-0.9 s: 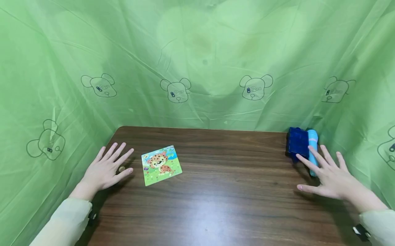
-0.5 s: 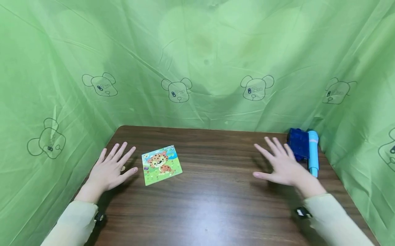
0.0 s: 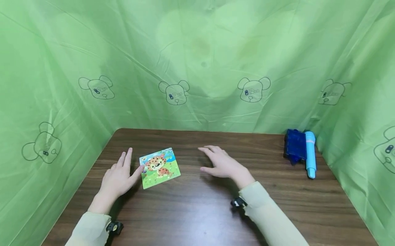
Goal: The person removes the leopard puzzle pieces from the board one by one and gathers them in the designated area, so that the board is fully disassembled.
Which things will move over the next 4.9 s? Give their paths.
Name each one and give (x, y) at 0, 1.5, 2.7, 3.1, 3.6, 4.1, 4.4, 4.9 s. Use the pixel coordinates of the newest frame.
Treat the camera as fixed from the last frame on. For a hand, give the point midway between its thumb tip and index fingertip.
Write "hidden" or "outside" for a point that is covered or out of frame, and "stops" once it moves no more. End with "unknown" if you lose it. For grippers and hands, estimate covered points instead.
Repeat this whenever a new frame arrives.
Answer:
leopard puzzle board: (160, 168) (169, 165) (189, 164) stops
blue-green corner puzzle piece: (169, 154) (179, 153) (201, 155) stops
orange spotted edge puzzle piece: (157, 158) (167, 155) (190, 154) stops
corner puzzle piece with leopard ear: (145, 161) (157, 157) (179, 154) stops
left hand: (134, 158) (153, 168) (174, 162) (175, 163) stops
right hand: (199, 159) (183, 167) (204, 164) (203, 164) (203, 164) (201, 157) stops

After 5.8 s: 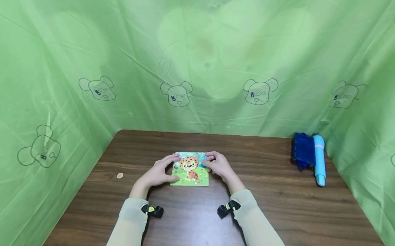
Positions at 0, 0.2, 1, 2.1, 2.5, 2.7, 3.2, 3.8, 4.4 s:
blue-green corner puzzle piece: (202, 158) (202, 158) (202, 157) (202, 157) (203, 155) (207, 154) (227, 150) (258, 149) (266, 155)
right hand: (202, 160) (202, 159) (202, 159) (204, 157) (205, 155) (208, 154) (230, 149) (261, 146) (270, 152)

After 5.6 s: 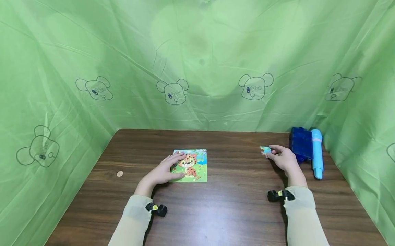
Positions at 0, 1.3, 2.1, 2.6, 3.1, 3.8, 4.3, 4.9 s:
right hand: (269, 151) (245, 146) (196, 153) (189, 155) stops

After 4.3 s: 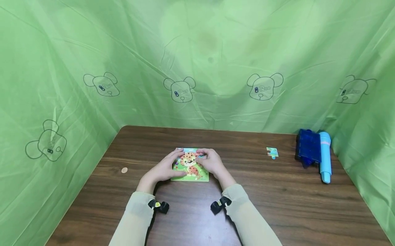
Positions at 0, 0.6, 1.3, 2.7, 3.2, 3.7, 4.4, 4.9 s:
orange spotted edge puzzle piece: (191, 154) (191, 154) (190, 154) (193, 153) (199, 150) (221, 148) (251, 144) (256, 149)
right hand: (195, 157) (195, 156) (194, 157) (197, 157) (203, 153) (226, 151) (257, 147) (261, 150)

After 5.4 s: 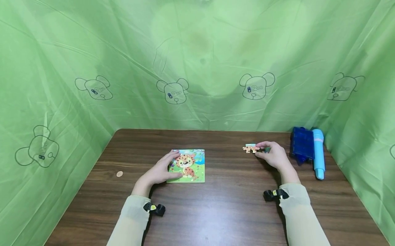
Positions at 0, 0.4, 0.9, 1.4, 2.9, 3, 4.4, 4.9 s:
right hand: (256, 150) (257, 150) (257, 150) (257, 148) (208, 148) (202, 149) (182, 158) (180, 160)

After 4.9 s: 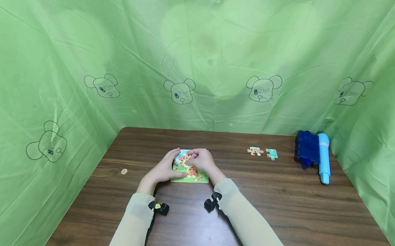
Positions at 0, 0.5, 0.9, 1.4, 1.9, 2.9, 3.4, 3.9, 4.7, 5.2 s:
corner puzzle piece with leopard ear: (183, 155) (183, 155) (183, 155) (182, 155) (182, 155) (184, 155) (201, 154) (223, 148) (239, 146) (240, 148)
right hand: (185, 160) (185, 159) (185, 158) (184, 156) (183, 158) (188, 157) (203, 155) (226, 148) (243, 145) (244, 148)

